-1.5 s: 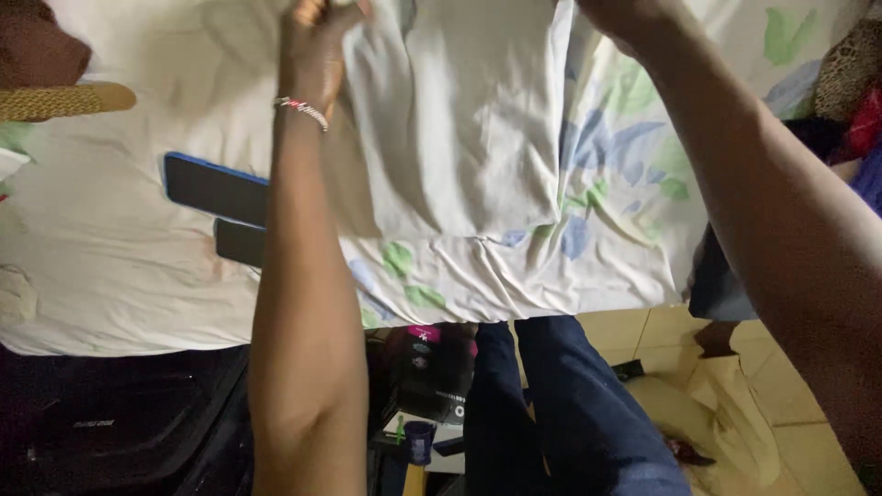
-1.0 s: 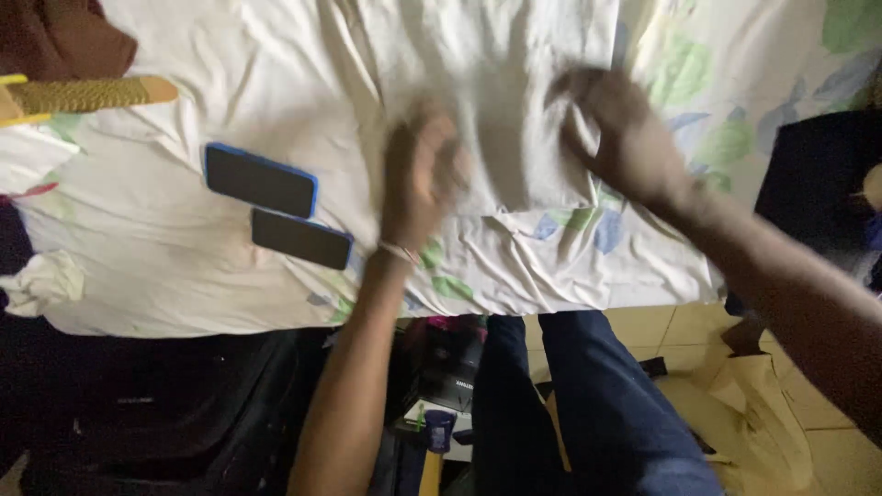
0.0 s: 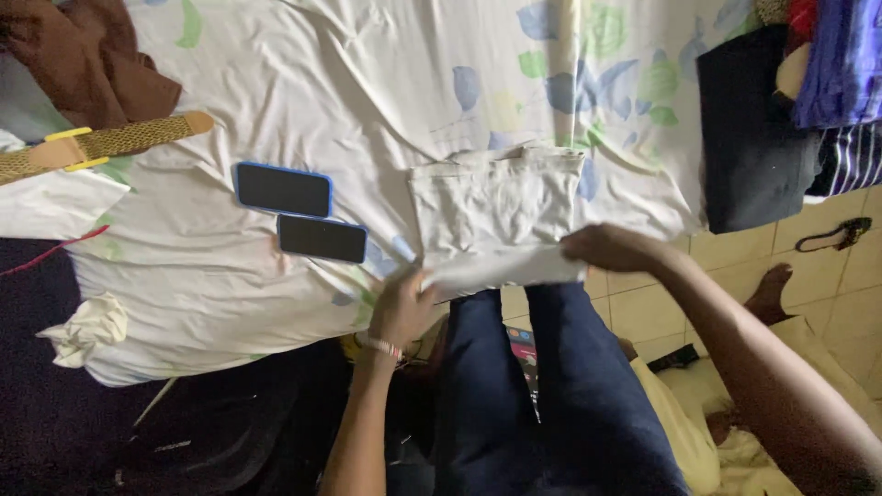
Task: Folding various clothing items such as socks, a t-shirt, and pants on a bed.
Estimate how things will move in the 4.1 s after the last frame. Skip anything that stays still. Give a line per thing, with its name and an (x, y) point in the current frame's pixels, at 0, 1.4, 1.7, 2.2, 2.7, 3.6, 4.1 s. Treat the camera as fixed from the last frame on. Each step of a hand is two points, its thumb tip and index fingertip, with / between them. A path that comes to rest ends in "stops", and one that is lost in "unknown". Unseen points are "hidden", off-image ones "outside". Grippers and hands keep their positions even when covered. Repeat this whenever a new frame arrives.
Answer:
white t-shirt: (499, 220) (510, 153) (492, 171) (567, 181) (695, 102) outside hidden
left hand: (438, 285)/(431, 272) (439, 212)/(440, 210) (431, 170)/(422, 176) (533, 185)/(510, 170) (752, 182)/(726, 120) (746, 151)/(740, 120) (606, 217)/(587, 202)
right hand: (569, 256)/(561, 251) (602, 189)/(603, 178) (547, 164)/(551, 157) (642, 170)/(642, 148) (734, 116)/(716, 94) outside (610, 184)/(596, 171)

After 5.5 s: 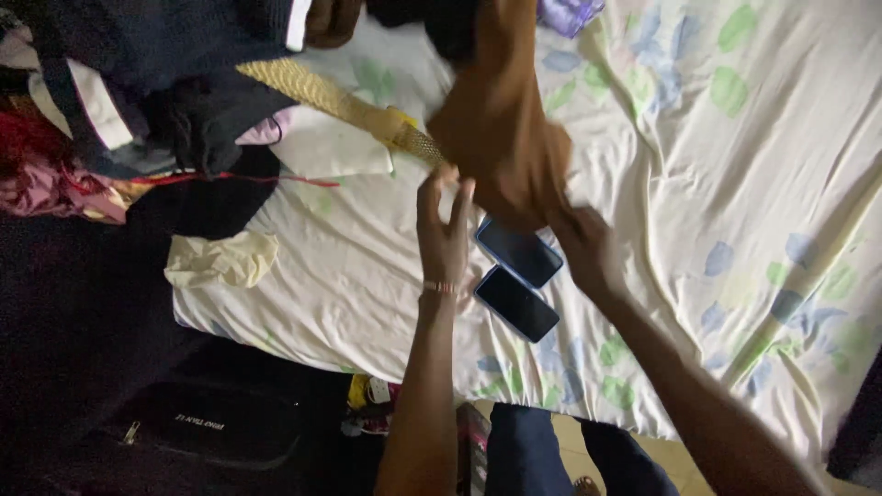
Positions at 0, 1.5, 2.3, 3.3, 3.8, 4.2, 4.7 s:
brown garment with white stripes: (503, 131) (758, 322) outside outside outside outside outside
small crumpled black garment: (434, 21) (550, 250) stops
left hand: (467, 186)/(454, 172) (752, 359)/(729, 340) outside outside unknown
right hand: (554, 217)/(558, 215) outside outside unknown

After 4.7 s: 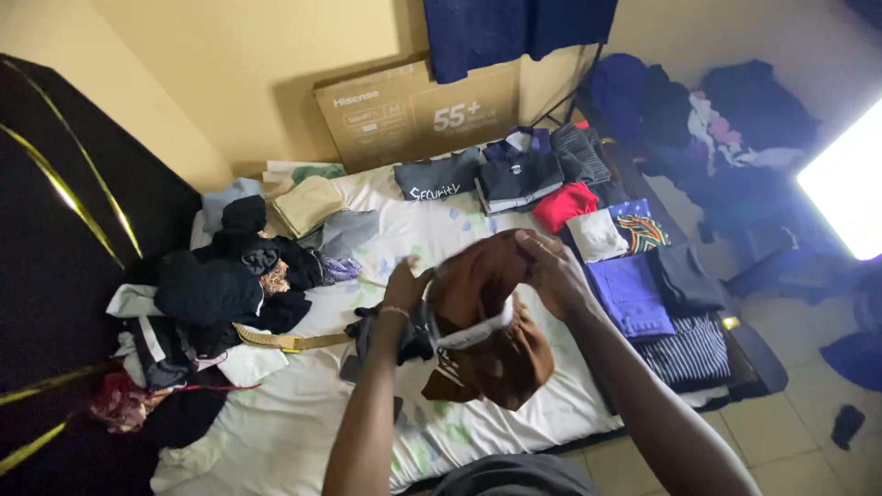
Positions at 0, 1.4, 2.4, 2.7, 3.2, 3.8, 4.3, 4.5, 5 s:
brown garment with white stripes: (489, 314) (489, 268) (571, 264) (563, 257) (531, 274) (520, 272) (558, 265) (581, 252) (560, 278)
left hand: (432, 270)/(415, 257) (463, 210)/(472, 230) (553, 221)/(542, 221) (530, 205)/(541, 214) (489, 208)/(506, 209) (500, 205)/(515, 202) (545, 221)/(539, 219) (579, 204)/(548, 191) (516, 189)/(516, 198)
right hand: (524, 238)/(507, 240) (518, 259)/(521, 252) (569, 176)/(572, 191) (563, 186)/(557, 201) (561, 251)/(556, 246) (506, 267)/(506, 266) (570, 170)/(555, 191) (580, 159)/(564, 169) (550, 228)/(543, 219)

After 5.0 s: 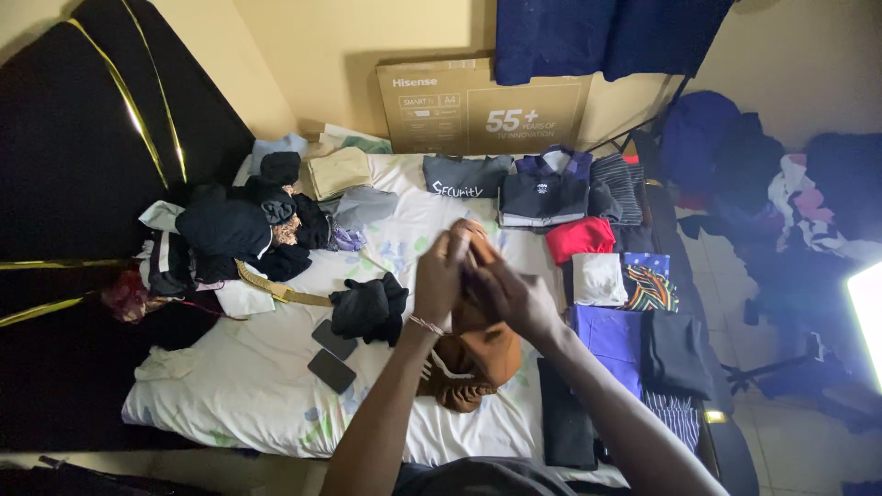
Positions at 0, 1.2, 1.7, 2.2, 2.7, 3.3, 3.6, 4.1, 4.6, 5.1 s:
brown garment with white stripes: (480, 331) (487, 325) (479, 328) (474, 338) (473, 340) (479, 335) (472, 303) (501, 291) (477, 314) (477, 307)
left hand: (462, 232)/(467, 240) (490, 280)/(486, 267) (482, 259)/(488, 270) (484, 270)/(490, 271) (485, 282)/(476, 276) (489, 281)/(489, 258) (473, 231)/(477, 241) (507, 351)/(472, 360) (462, 233)/(471, 236) (462, 306)/(432, 284)
right hand: (484, 279)/(481, 268) (533, 231)/(522, 242) (520, 243)/(508, 253) (492, 264)/(494, 262) (522, 254)/(514, 250) (526, 243)/(513, 234) (487, 294)/(490, 252) (548, 235)/(525, 229) (476, 341)/(473, 321) (523, 263)/(506, 257)

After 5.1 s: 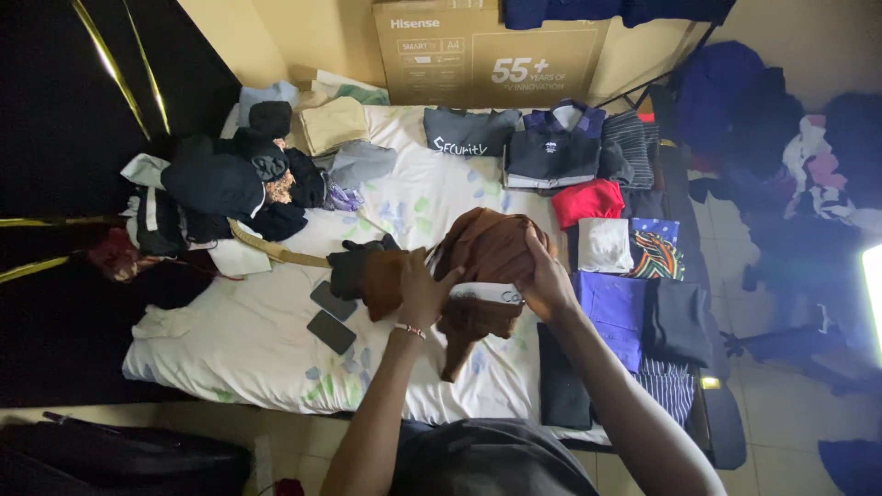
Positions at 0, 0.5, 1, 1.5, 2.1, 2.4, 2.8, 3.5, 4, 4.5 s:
brown garment with white stripes: (480, 273) (477, 259) (476, 276) (484, 300) (486, 275) (483, 277) (459, 283) (500, 272) (466, 292) (474, 288)
left hand: (464, 271)/(433, 248) (387, 219)/(408, 214) (435, 217)/(487, 222) (495, 261)/(504, 255) (484, 263)/(470, 229) (456, 238)/(475, 243) (425, 235)/(425, 240) (434, 240)/(443, 240) (449, 221)/(461, 224) (430, 220)/(440, 222)
right hand: (530, 229)/(512, 222) (554, 251)/(529, 249) (498, 263)/(490, 263) (481, 266)/(466, 263) (495, 270)/(494, 263) (480, 275)/(481, 269) (499, 250)/(490, 272) (560, 222)/(550, 210) (484, 278)/(483, 270) (488, 279)/(485, 274)

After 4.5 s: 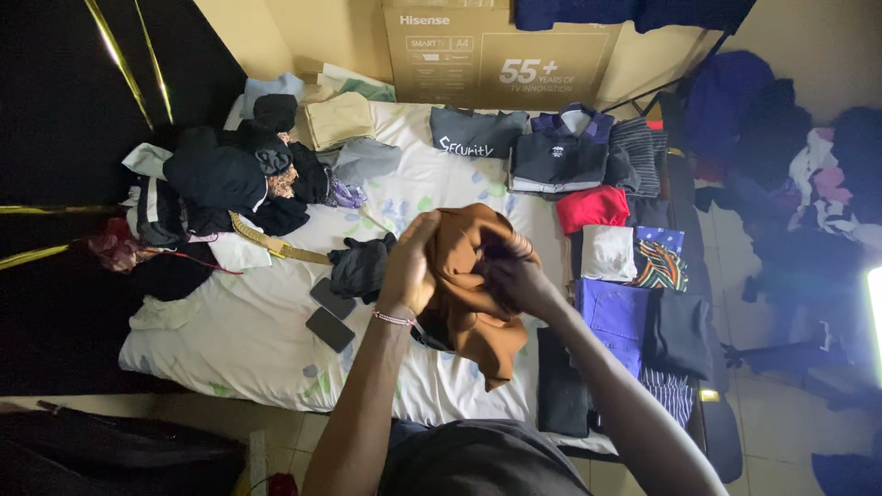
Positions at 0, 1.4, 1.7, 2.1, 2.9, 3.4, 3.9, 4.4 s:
brown garment with white stripes: (475, 287) (494, 303) (493, 307) (492, 297) (499, 299) (498, 303) (488, 314) (482, 319)
left hand: (433, 218)/(443, 220) (478, 221)/(500, 228) (480, 229)/(502, 240) (453, 218)/(443, 218) (483, 235)/(495, 246) (481, 230)/(499, 225) (450, 235)/(450, 240) (470, 232)/(480, 242)
right hand: (489, 278)/(487, 272) (495, 276)/(497, 262) (504, 288)/(505, 287) (534, 245)/(522, 253) (538, 234)/(550, 212) (509, 268)/(493, 257) (532, 242)/(524, 234) (498, 256)/(496, 246)

